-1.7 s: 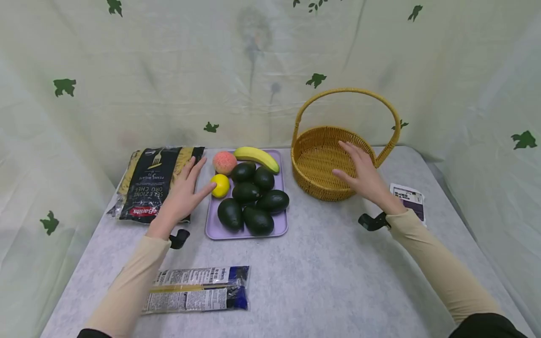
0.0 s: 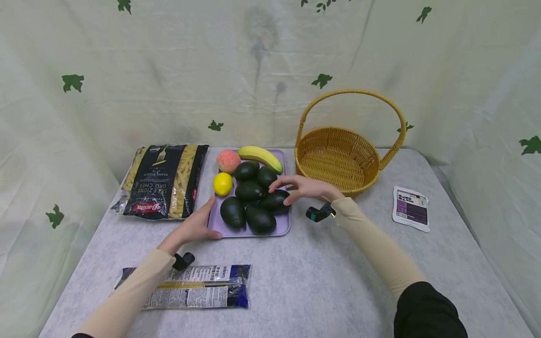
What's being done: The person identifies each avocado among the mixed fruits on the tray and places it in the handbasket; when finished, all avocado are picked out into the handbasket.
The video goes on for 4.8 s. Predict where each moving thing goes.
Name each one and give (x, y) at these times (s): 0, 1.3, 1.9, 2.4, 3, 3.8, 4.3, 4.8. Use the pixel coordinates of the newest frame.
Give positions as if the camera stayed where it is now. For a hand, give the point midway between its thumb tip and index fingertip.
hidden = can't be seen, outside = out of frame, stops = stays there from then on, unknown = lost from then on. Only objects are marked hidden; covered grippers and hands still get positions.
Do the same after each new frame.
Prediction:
dark green avocado: (276, 201) (287, 185) (323, 150) (339, 151) (344, 155) stops
right hand: (269, 196) (281, 179) (319, 144) (332, 144) (337, 149) (327, 143) (288, 165) (260, 201)

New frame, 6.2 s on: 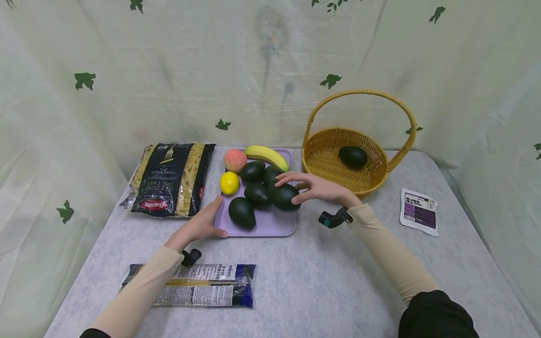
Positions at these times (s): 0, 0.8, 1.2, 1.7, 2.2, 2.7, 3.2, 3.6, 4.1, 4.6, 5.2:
dark green avocado: (284, 196) (349, 148) (342, 146) (333, 151) (320, 154) (327, 159) stops
right hand: (276, 194) (342, 143) (333, 141) (322, 145) (323, 143) (330, 143) (311, 152) (273, 179) (240, 202) (225, 210) (232, 206)

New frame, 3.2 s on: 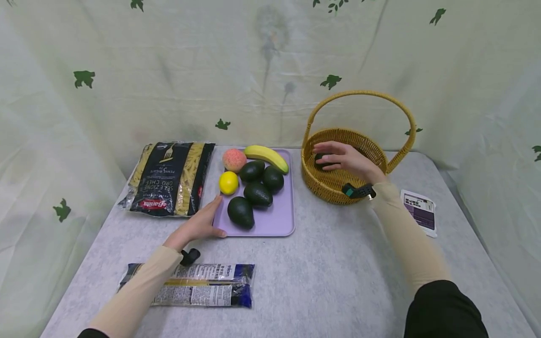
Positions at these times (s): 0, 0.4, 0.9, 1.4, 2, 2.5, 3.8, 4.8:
dark green avocado: (241, 212) (241, 212) (241, 212) (241, 213) (243, 208) (273, 181) (334, 165) (320, 174)
right hand: (311, 153) (273, 179) (240, 202) (225, 210) (231, 206) (267, 175) (324, 162) (321, 160)

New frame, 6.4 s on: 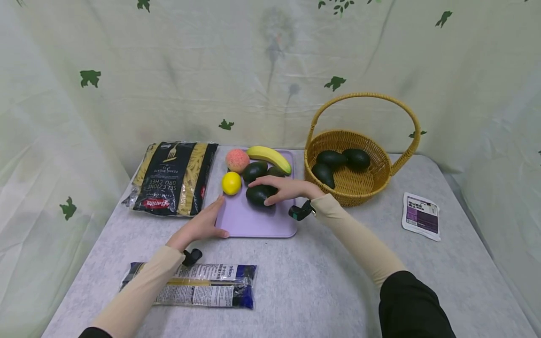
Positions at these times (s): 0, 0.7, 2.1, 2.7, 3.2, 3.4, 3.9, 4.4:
dark green avocado: (260, 196) (269, 195) (357, 165) (350, 184) stops
right hand: (249, 194) (258, 195) (350, 162) (343, 178) (337, 177) (337, 177) (333, 181) (336, 171)

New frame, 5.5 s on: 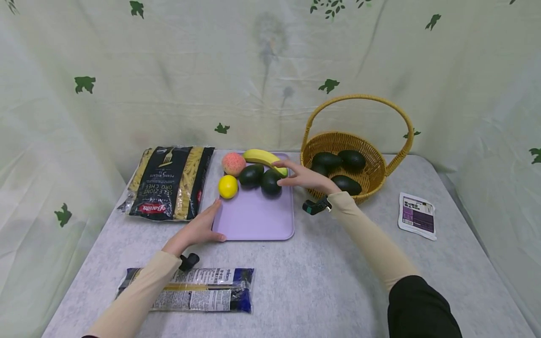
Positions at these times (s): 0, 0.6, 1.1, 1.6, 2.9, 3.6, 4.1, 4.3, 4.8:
dark green avocado: (271, 183) (271, 184) (276, 178) (315, 166) (362, 177) stops
right hand: (267, 173) (256, 180) (264, 176) (303, 161) (346, 169) (317, 155) (273, 163) (261, 166) (242, 168)

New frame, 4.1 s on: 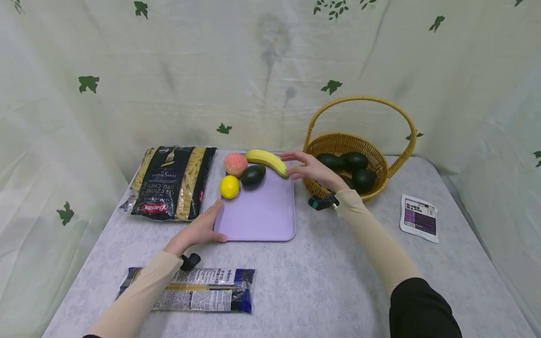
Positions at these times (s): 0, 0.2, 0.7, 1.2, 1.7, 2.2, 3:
dark green avocado: (253, 176) (253, 176) (253, 176) (251, 176) (261, 167) (310, 155) (348, 146)
right hand: (275, 163) (263, 167) (244, 169) (238, 172) (248, 164) (301, 149) (338, 138)

